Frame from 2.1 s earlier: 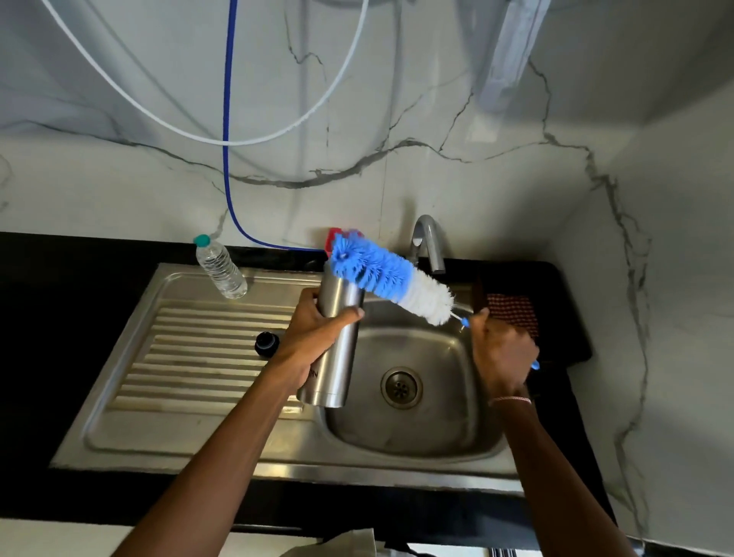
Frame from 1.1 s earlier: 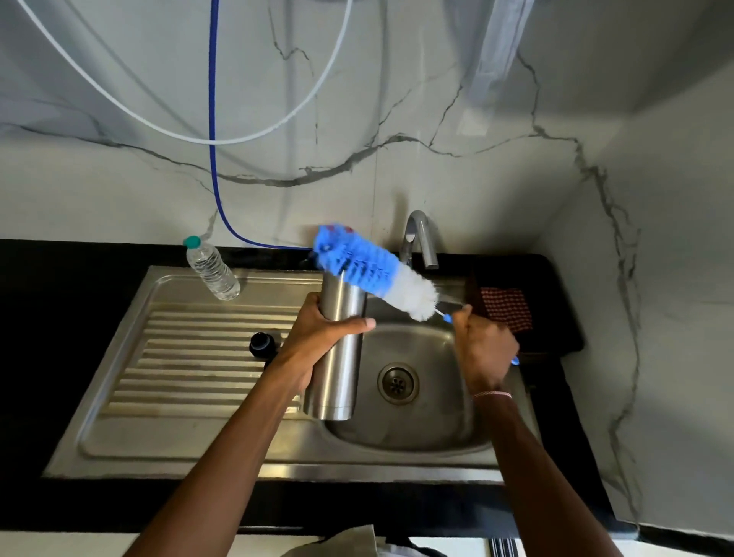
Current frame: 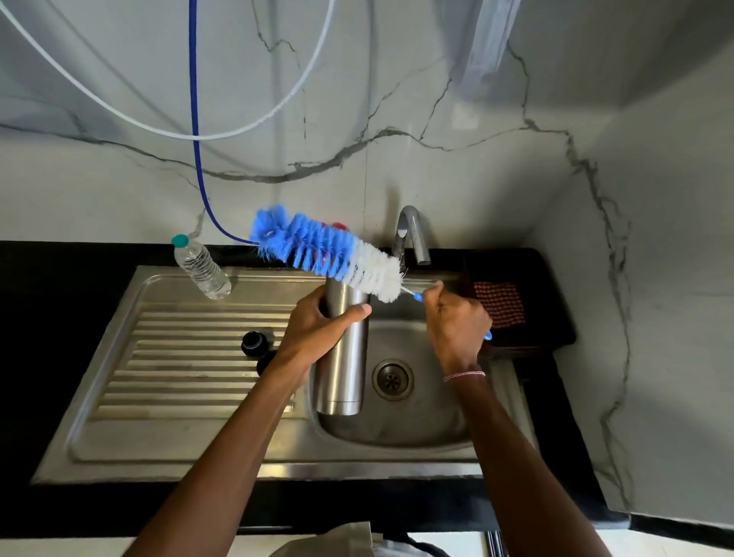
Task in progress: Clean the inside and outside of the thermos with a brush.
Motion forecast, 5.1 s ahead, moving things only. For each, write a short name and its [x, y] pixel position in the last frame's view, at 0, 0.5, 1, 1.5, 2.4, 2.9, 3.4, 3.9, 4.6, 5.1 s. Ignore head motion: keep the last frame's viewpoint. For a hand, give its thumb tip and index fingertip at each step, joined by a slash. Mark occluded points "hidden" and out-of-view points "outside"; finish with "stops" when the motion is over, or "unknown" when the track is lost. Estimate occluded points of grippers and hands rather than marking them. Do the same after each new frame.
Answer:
stainless steel thermos: [343, 343] [332, 344] [320, 337] [310, 345] [313, 347] [304, 346] [286, 331] [277, 334] [266, 337] [278, 331]
blue and white bottle brush: [374, 272] [373, 272] [373, 278] [383, 285] [381, 289] [371, 284] [364, 216] [327, 212] [341, 194] [371, 187]
left hand: [367, 306]/[357, 295] [365, 316]/[338, 285] [338, 302]/[332, 293] [341, 314]/[317, 292] [343, 314]/[323, 297] [330, 319]/[317, 311] [309, 307]/[289, 288] [301, 307]/[286, 298] [284, 304]/[268, 297] [289, 289]/[280, 295]
right hand: [440, 285]/[442, 316] [439, 285]/[441, 314] [434, 290]/[437, 318] [438, 295]/[441, 325] [440, 300]/[442, 328] [421, 297]/[420, 327] [406, 219]/[411, 221] [352, 177]/[349, 186] [385, 166]/[383, 170] [428, 185]/[420, 186]

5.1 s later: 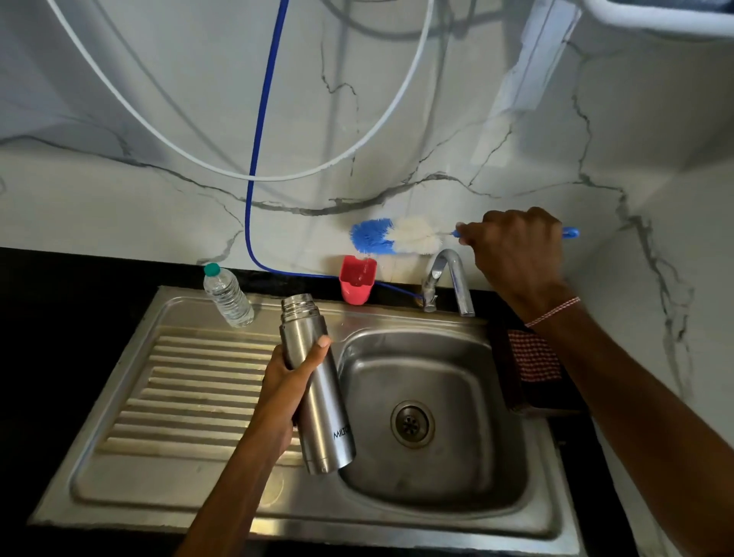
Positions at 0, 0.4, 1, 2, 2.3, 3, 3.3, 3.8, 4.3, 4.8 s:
stainless steel thermos: [315, 385] [326, 365] [379, 353] [387, 357] [390, 338] [389, 373] [395, 362] [394, 354] [400, 335] [396, 331]
blue and white bottle brush: [422, 237] [431, 261] [450, 322] [458, 339] [450, 402] [460, 366] [462, 362] [460, 351] [467, 320] [460, 292]
left hand: [333, 341]/[318, 342] [325, 320]/[335, 344] [371, 296]/[393, 327] [386, 320]/[400, 345] [385, 314]/[393, 331] [381, 316]/[405, 342] [391, 314]/[391, 335] [388, 310]/[403, 327] [395, 296]/[415, 324] [367, 288]/[403, 308]
right hand: [485, 241]/[476, 240] [477, 294]/[484, 284] [503, 345]/[499, 376] [527, 361]/[526, 390] [520, 417]/[522, 451] [539, 381]/[533, 415] [539, 380]/[533, 416] [533, 368]/[531, 404] [544, 338]/[540, 370] [536, 310]/[530, 338]

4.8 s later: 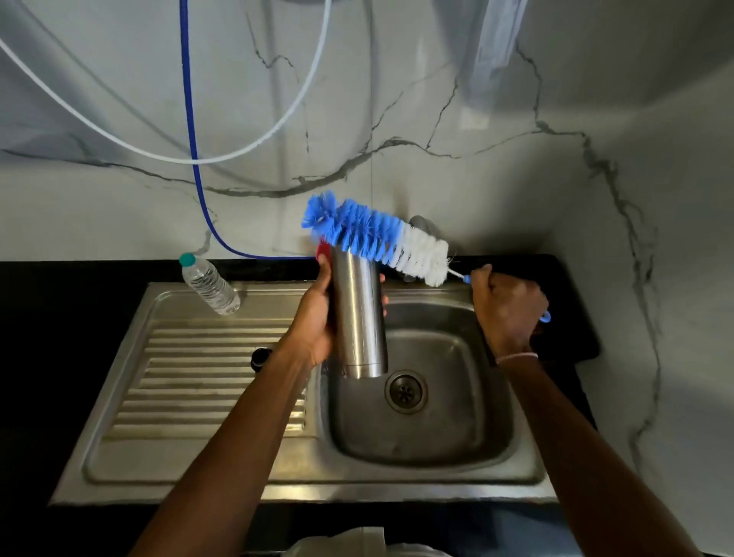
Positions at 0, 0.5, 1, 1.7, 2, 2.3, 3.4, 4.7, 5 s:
stainless steel thermos: [358, 299] [352, 302] [351, 302] [352, 297] [337, 279] [359, 289] [349, 301] [336, 283] [361, 304]
blue and white bottle brush: [421, 255] [416, 255] [423, 278] [416, 262] [417, 333] [418, 275] [420, 268] [406, 355] [430, 271]
left hand: [323, 259]/[364, 276] [336, 258]/[369, 282] [332, 262]/[363, 284] [324, 260]/[365, 280] [329, 260]/[342, 281] [338, 254]/[367, 278] [334, 249]/[372, 276] [310, 258]/[348, 287] [346, 257]/[379, 286]
right hand: [494, 265]/[492, 293] [487, 269]/[487, 299] [494, 289]/[493, 319] [485, 280]/[487, 311] [489, 322]/[488, 359] [492, 290]/[489, 321] [491, 287]/[489, 320] [479, 363]/[478, 399] [500, 297]/[498, 326]

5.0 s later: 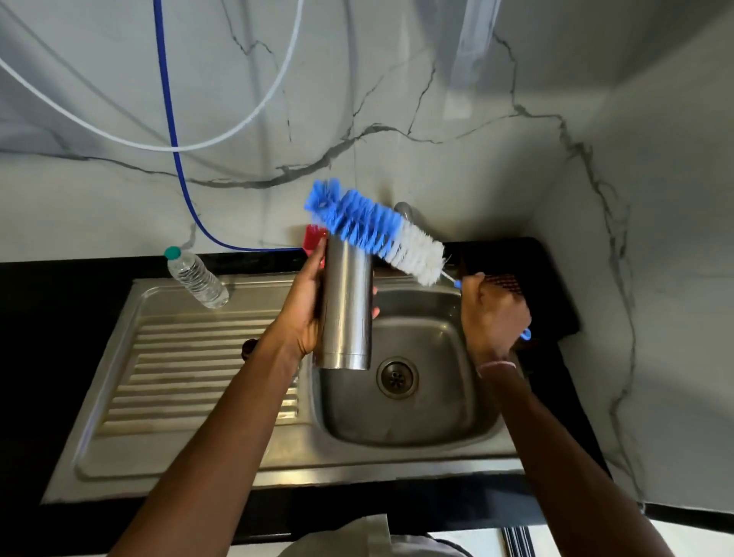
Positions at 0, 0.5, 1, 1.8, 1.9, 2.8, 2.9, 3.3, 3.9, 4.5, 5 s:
stainless steel thermos: [347, 287] [345, 293] [334, 272] [345, 284] [340, 278] [317, 274] [330, 285] [304, 266] [307, 267] [316, 266] [318, 271]
blue and white bottle brush: [415, 253] [417, 279] [409, 331] [421, 239] [413, 259] [396, 322] [402, 261] [390, 336] [401, 336] [402, 309] [397, 344]
left hand: [331, 240]/[365, 269] [328, 257]/[353, 262] [310, 235]/[348, 257] [326, 243]/[366, 263] [317, 243]/[360, 265] [281, 241]/[334, 259] [305, 244]/[341, 269] [286, 247]/[330, 267] [278, 226]/[329, 247] [279, 237]/[321, 256] [281, 242]/[337, 255]
right hand: [483, 275]/[482, 304] [489, 285]/[488, 317] [481, 323]/[480, 362] [493, 259]/[491, 291] [484, 277]/[484, 310] [466, 307]/[470, 341] [476, 265]/[476, 296] [461, 324]/[464, 364] [470, 321]/[474, 359] [475, 299]/[477, 332] [467, 335]/[469, 373]

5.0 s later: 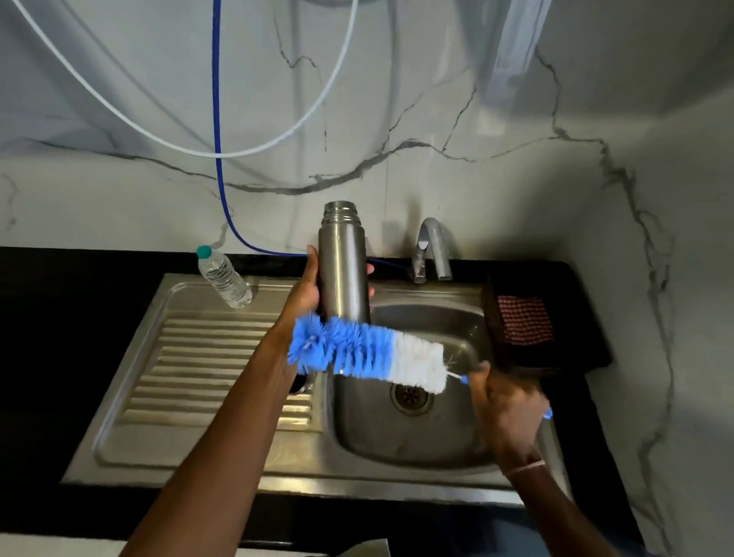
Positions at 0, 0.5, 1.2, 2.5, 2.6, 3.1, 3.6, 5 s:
stainless steel thermos: [344, 283] [348, 276] [347, 282] [310, 247] [332, 252] [348, 258] [334, 264] [311, 311]
blue and white bottle brush: [417, 362] [421, 346] [427, 367] [447, 357] [428, 337] [417, 336] [443, 337] [417, 277]
left hand: [310, 251]/[364, 268] [342, 242]/[363, 269] [323, 256]/[367, 287] [332, 236]/[328, 237] [359, 251]/[347, 239] [376, 265]/[358, 245] [368, 268]/[348, 246] [342, 320]/[314, 288]
right hand: [491, 360]/[490, 399] [494, 348]/[493, 387] [499, 360]/[495, 401] [514, 337]/[530, 359] [498, 314]/[519, 333] [483, 311]/[505, 326] [514, 323]/[534, 342] [466, 279]/[476, 293]

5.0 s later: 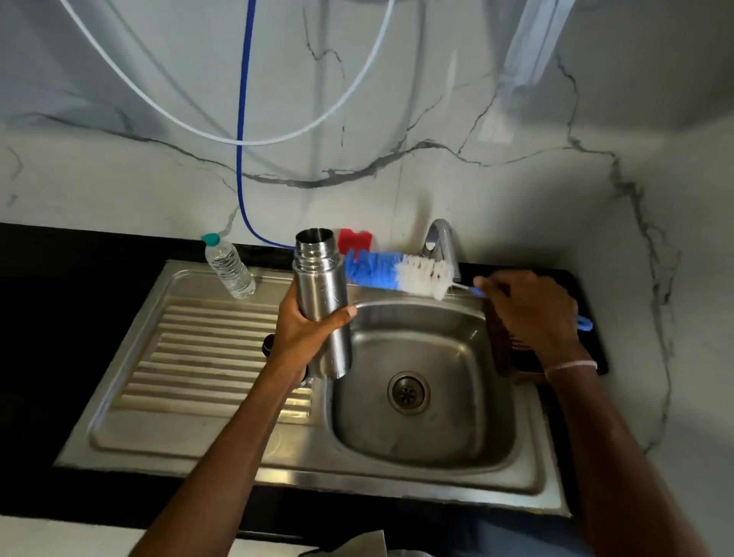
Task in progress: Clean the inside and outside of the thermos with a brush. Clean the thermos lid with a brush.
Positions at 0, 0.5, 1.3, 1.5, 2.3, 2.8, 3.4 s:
stainless steel thermos: [323, 303] [306, 301] [308, 301] [309, 301] [403, 381] [419, 377] [419, 319]
blue and white bottle brush: [427, 277] [394, 215] [370, 228] stops
left hand: [354, 314]/[327, 281] [335, 317]/[306, 280] [334, 321]/[307, 282] [339, 318]/[309, 279] [333, 433]/[316, 391] [322, 441]/[306, 396] [322, 438]/[306, 394]
right hand: [478, 280]/[486, 295] [428, 186]/[433, 184] [389, 196]/[382, 203] [362, 188]/[363, 178] [396, 409]/[403, 364] [414, 409]/[406, 360] [407, 335]/[399, 313]

